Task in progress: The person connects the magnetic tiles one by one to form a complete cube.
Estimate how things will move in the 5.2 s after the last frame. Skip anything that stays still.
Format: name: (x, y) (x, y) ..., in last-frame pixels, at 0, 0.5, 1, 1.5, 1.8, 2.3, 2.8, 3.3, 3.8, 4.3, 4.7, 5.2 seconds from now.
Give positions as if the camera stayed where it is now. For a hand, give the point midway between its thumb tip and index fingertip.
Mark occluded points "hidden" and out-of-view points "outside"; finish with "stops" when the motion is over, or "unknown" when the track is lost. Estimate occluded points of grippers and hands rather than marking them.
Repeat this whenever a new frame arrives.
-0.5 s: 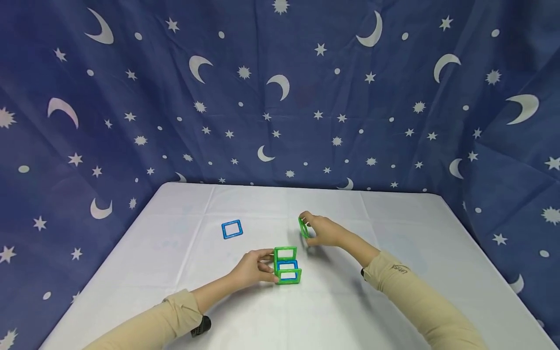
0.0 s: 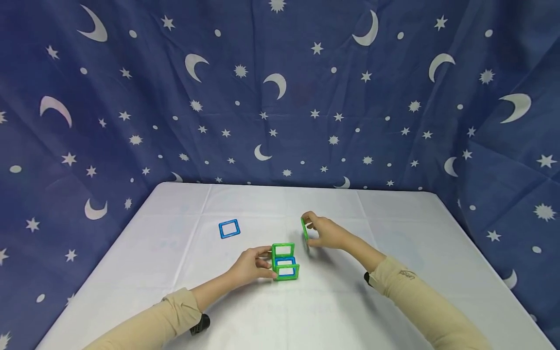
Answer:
green square magnetic tile: (305, 233) (307, 241) (303, 246) (298, 247) (297, 250) (298, 252) stops
right hand: (303, 231) (305, 240) (302, 244) (297, 247) (295, 249) (294, 251) (294, 252) (294, 255) (294, 258) (294, 256) (294, 259) (296, 261)

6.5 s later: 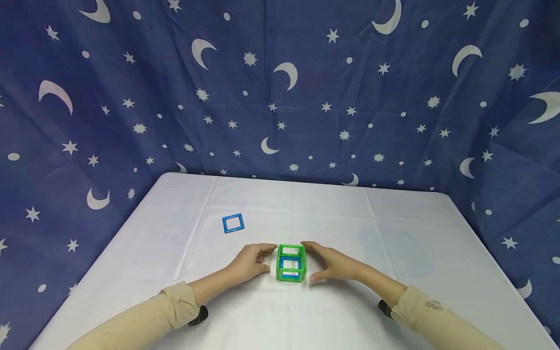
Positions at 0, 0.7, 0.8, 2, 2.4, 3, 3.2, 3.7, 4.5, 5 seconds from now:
blue square magnetic tile: (233, 223) (233, 223) (233, 223) (235, 224) (234, 224) (243, 224) (247, 226) (261, 233) (288, 247) (294, 250)
left hand: (274, 256) (249, 224) (247, 224) (234, 224) (233, 224) (243, 225) (246, 227) (260, 235) (288, 247) (294, 251)

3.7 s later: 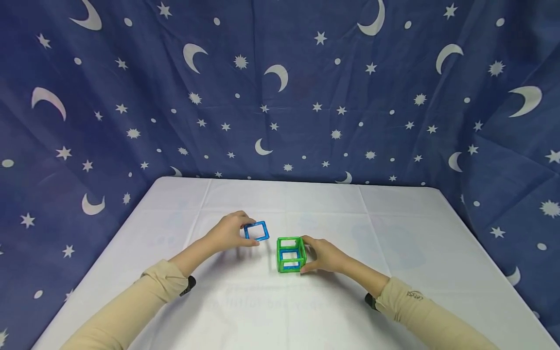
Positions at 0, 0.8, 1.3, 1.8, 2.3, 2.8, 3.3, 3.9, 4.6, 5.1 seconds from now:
blue square magnetic tile: (256, 231) (284, 243) (290, 246) stops
left hand: (257, 234) (284, 245) (290, 248) (280, 238) (279, 247) (280, 253) stops

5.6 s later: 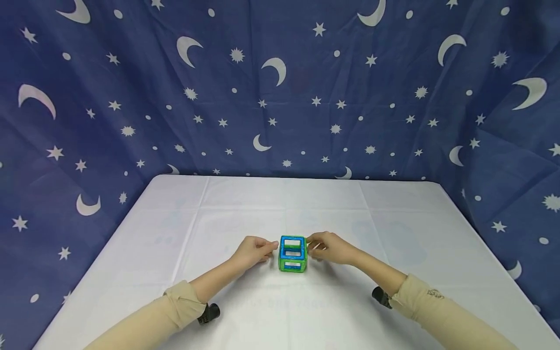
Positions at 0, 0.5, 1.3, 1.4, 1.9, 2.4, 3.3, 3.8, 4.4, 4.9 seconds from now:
left hand: (278, 248) (282, 248) (281, 244) (281, 242) (278, 237) (283, 233) (282, 242) (282, 249) stops
right hand: (305, 248) (304, 247) (304, 247) (303, 247) (304, 241) (301, 236) (293, 237) (292, 239) (288, 241) (302, 245)

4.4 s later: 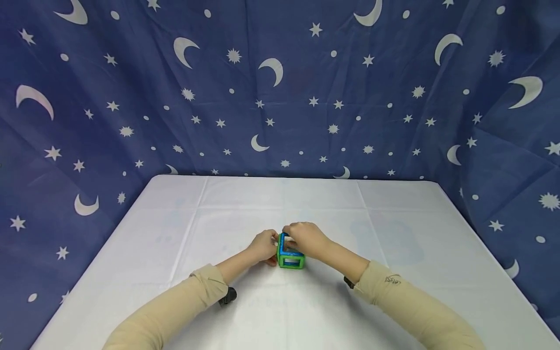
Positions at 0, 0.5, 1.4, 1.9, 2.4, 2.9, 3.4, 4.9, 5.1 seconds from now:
blue square magnetic tile: (291, 244) (291, 244) (291, 244) (291, 248) (291, 246) (291, 246) (291, 242) (295, 234) (296, 235)
green and blue magnetic tile box: (291, 253) (291, 252) (291, 252) (291, 255) (292, 253) (291, 253) (292, 250) (296, 242) (296, 242)
right hand: (285, 240) (299, 244) (298, 246) (284, 248) (284, 246) (283, 246) (297, 245) (303, 251) (305, 250)

